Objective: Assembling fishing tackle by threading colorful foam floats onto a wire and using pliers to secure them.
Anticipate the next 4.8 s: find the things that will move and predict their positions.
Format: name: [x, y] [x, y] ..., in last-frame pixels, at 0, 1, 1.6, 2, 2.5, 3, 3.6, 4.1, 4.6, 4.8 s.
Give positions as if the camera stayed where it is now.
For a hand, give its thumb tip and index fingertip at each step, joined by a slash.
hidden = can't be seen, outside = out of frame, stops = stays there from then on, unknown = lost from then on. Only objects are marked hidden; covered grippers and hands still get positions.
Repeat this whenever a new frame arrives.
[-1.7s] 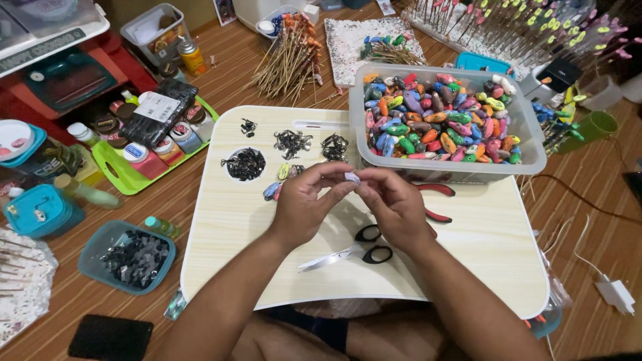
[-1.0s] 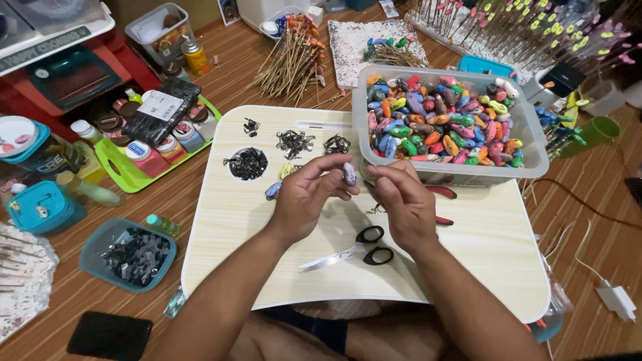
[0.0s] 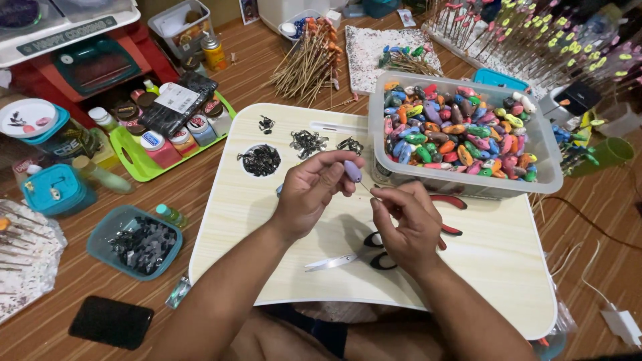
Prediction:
purple foam float with wire and hook: [352, 171] [367, 191] [366, 191] [369, 194] [370, 196] [368, 197] [371, 197] [370, 203] stops
left hand: [339, 163]/[354, 152] [355, 185]/[368, 175] [354, 185]/[368, 175] [359, 188]/[371, 178] [361, 191]/[373, 180] [357, 190]/[369, 182] [360, 193]/[370, 184] [361, 198]/[370, 193] [366, 199]/[371, 193] [369, 199]/[374, 192]
right hand: [373, 198]/[375, 188] [370, 205]/[374, 197] [371, 205]/[374, 199] [371, 205]/[374, 200] [371, 205]/[374, 201] [372, 206]/[373, 203] [372, 206]/[374, 203] [368, 208]/[369, 207] stops

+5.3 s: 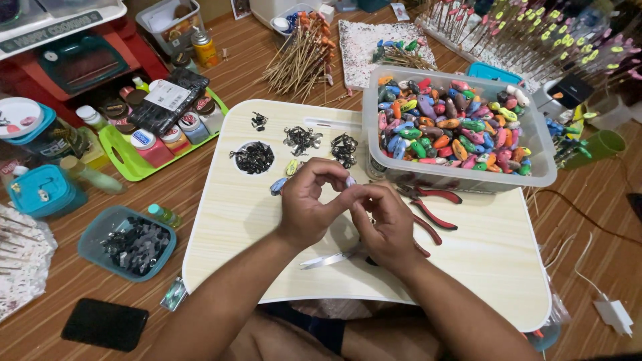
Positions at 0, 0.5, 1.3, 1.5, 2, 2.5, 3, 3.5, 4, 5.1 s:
purple foam float with wire and hook: [350, 183] [353, 184] [347, 170] [356, 180] [361, 186] [363, 189] [363, 196] [367, 195] [338, 167] [359, 189]
left hand: [363, 188]/[348, 173] [365, 190]/[349, 176] [338, 165]/[347, 152] [347, 175]/[357, 162] [355, 181]/[366, 171] [353, 183]/[364, 174] [354, 189]/[365, 183] [359, 193]/[366, 186] [336, 164]/[336, 152] [364, 190]/[362, 184]
right hand: [352, 202]/[353, 192] [351, 201]/[353, 193] [364, 195]/[364, 182] [365, 195]/[364, 186] [365, 198]/[368, 192] [368, 198]/[370, 195] [365, 203]/[366, 202] [363, 199]/[364, 198] [347, 200]/[348, 190] [383, 179]/[379, 172]

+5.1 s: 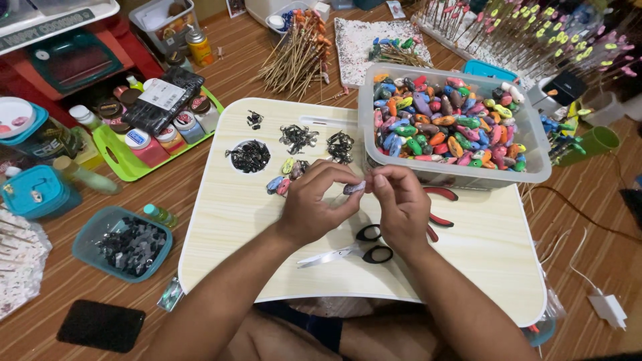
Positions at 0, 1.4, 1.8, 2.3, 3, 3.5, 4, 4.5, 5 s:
purple foam float with wire and hook: [355, 188] [353, 190] [355, 191] [349, 194] [344, 203] [349, 195] [355, 197] [357, 198] [374, 178]
left hand: [361, 188]/[358, 182] [360, 193]/[362, 187] [360, 195]/[360, 185] [358, 203]/[357, 193] [354, 208]/[352, 203] [357, 203]/[358, 196] [359, 205]/[359, 187] [360, 200]/[362, 188] [354, 186]/[351, 176]
right hand: [379, 177]/[375, 171] [365, 191]/[361, 174] [372, 188]/[368, 183] [374, 196]/[371, 196] [382, 199]/[388, 218] [373, 201]/[369, 193] [371, 199]/[369, 194] [365, 203]/[364, 188] [383, 182]/[379, 172]

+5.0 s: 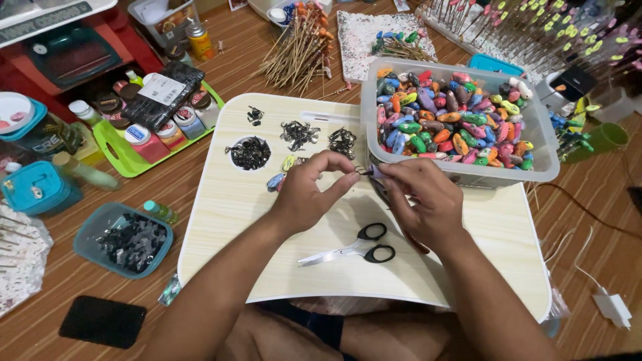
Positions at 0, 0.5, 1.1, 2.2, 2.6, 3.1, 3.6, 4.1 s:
purple foam float with wire and hook: [376, 172] [376, 178] [377, 177] [373, 185] stops
left hand: [356, 180]/[352, 170] [362, 184]/[359, 183] [359, 182]/[354, 173] [358, 186]/[355, 188] [356, 187]/[352, 185] [357, 185]/[359, 190] [359, 190]/[359, 189] [358, 187]/[364, 182]
right hand: [385, 176]/[381, 166] [376, 182]/[375, 172] [376, 178]/[379, 170] [372, 188]/[370, 177] stops

